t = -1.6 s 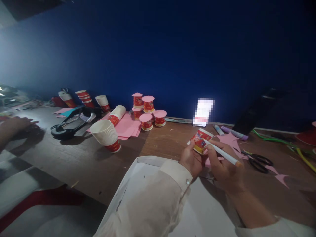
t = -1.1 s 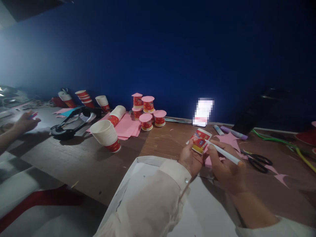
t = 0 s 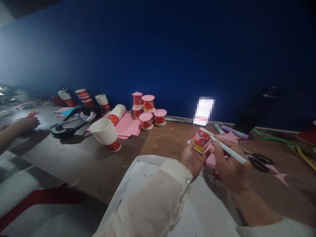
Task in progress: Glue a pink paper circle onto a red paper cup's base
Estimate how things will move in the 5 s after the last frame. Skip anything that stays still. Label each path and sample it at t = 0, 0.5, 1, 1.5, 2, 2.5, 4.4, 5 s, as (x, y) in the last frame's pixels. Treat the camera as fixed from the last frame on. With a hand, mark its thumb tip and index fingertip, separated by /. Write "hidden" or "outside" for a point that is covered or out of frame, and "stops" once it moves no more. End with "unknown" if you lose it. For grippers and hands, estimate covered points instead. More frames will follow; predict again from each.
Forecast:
right hand: (216, 143)/(215, 138) (211, 145)/(211, 140) (210, 146)/(209, 140) (210, 145)/(210, 140) (214, 144)/(214, 138) (215, 143)/(214, 138) unknown

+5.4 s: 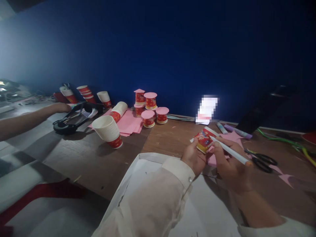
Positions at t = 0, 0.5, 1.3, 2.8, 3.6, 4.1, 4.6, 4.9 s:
red paper cup with cut strip: (205, 140) (204, 140) (204, 138) (212, 143) (209, 141) stops
white marker with orange end: (231, 151) (232, 152) (244, 154) (241, 149) (237, 158) stops
left hand: (195, 137)/(208, 135) (194, 137)/(205, 135) (192, 135)/(202, 134) (212, 141)/(212, 140) (208, 139)/(209, 138) stops
right hand: (216, 143)/(216, 137) (217, 143)/(217, 138) (227, 141)/(225, 135) (232, 141)/(235, 131) (224, 150)/(220, 141) (222, 150)/(218, 141) stops

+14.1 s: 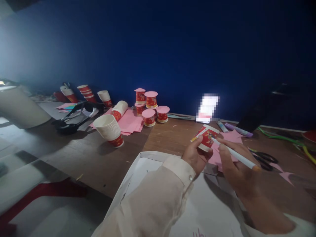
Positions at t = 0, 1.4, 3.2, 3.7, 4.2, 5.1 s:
white marker with orange end: (236, 154) (236, 154) hidden (209, 150) stops
black thermos bottle: (262, 109) (262, 109) (270, 107) (229, 111) (159, 116) (99, 138)
left hand: (202, 135)/(207, 135) (203, 136)/(207, 136) (199, 137)/(202, 137) stops
right hand: (221, 147)/(218, 140) (221, 147)/(216, 140) (246, 110)/(275, 113) unknown

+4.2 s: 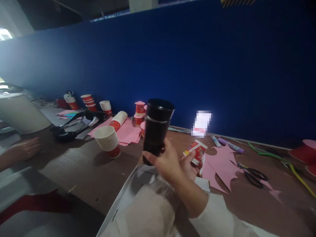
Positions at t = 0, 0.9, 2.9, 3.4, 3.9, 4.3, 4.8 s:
red paper cup with cut strip: (197, 153) (197, 151) (194, 149) (192, 148) (189, 146) stops
white marker with orange end: (202, 165) (202, 165) (202, 165) (202, 164) (207, 160) stops
black thermos bottle: (156, 132) (99, 149) hidden hidden hidden hidden hidden
left hand: (194, 150)/(195, 150) (192, 149)/(194, 149) (189, 148)/(192, 148) (188, 146)/(192, 147) (183, 144)/(186, 143) stops
right hand: (144, 152)/(153, 141) (97, 178)/(111, 156) (239, 156)/(234, 154) (198, 160)/(205, 163) (207, 161)/(210, 160) (206, 164)/(208, 163) (205, 163)/(208, 168)

